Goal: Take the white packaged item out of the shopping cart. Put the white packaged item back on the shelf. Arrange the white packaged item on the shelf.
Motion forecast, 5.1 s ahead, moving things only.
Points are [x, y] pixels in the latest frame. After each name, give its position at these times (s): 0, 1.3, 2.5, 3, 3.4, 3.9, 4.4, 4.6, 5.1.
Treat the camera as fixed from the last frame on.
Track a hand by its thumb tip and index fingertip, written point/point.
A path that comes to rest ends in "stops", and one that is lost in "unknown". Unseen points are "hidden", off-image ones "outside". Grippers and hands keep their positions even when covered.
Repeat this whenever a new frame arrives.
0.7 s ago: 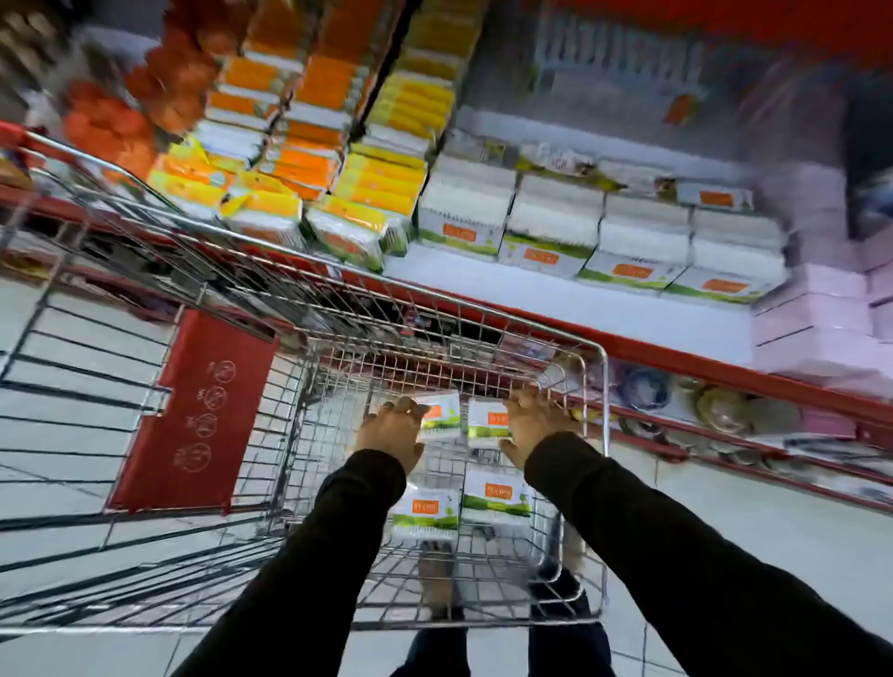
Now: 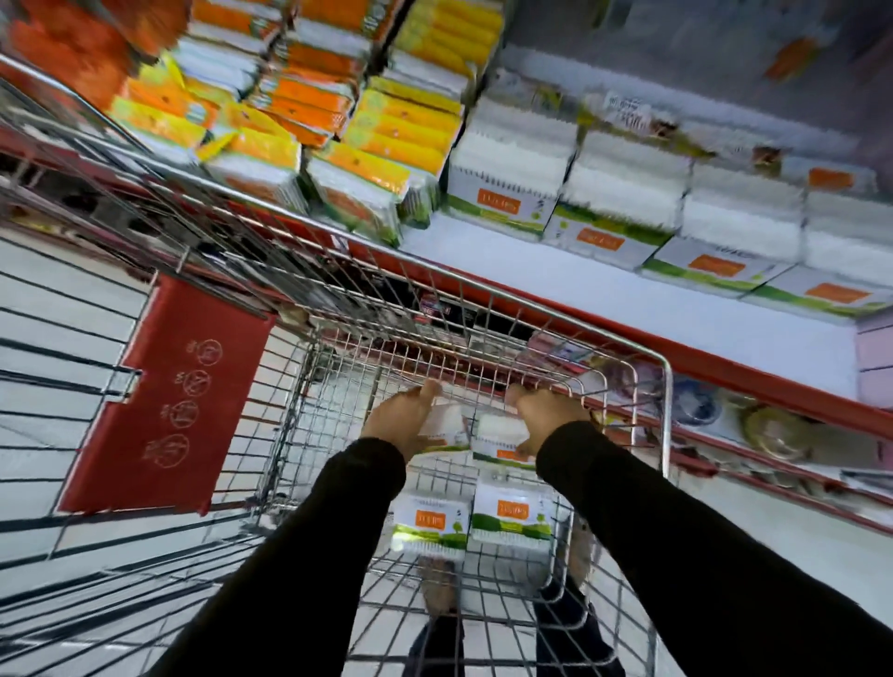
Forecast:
white packet with green and orange label: [440, 433] [502, 247] [484, 236] stops
white packet with green and orange label: [502, 440] [581, 266] [598, 266] stops
white packet with green and orange label: [430, 525] [430, 525] [433, 461] [814, 352] [852, 318] [838, 305] [768, 294] [767, 290] [782, 280]
white packet with green and orange label: [512, 514] [512, 514] [530, 484] outside outside outside [845, 344] [836, 335] [849, 311]
left hand: [436, 442]/[432, 389] [485, 270]/[520, 217] [419, 479]/[421, 432] [741, 351]/[802, 263] [768, 291]/[795, 267] [808, 301]/[808, 235] [724, 275]/[680, 308] [724, 272]/[677, 309] [719, 267]/[685, 311]
right hand: [524, 448]/[517, 399] [602, 286]/[594, 234] [559, 510]/[547, 470] outside outside outside outside/[851, 351] outside/[841, 337] outside/[867, 325]

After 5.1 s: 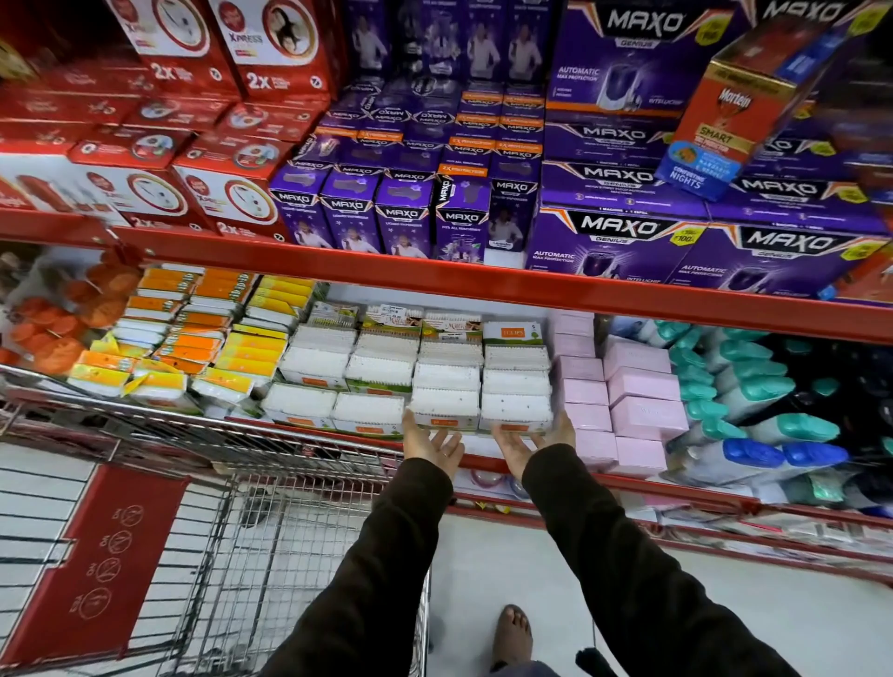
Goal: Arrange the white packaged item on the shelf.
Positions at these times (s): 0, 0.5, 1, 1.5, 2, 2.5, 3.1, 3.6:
white packet with green and orange label: [299, 406] [299, 406] [299, 406] [302, 405] [310, 395] stops
white packet with green and orange label: [368, 413] [368, 412] [369, 401] [352, 396] stops
left hand: [410, 408]/[427, 428] [329, 407]/[344, 426] [345, 384]/[361, 404] [267, 409]/[284, 420] [257, 373]/[288, 382] [307, 363]/[294, 339] [370, 369]/[363, 337] [428, 381]/[416, 346]
right hand: [549, 404]/[526, 418] [496, 403]/[464, 426] [490, 394]/[463, 422] [438, 398]/[403, 427] [416, 385]/[388, 414] [375, 377]/[379, 377] [409, 367]/[423, 334] [472, 370]/[495, 346]

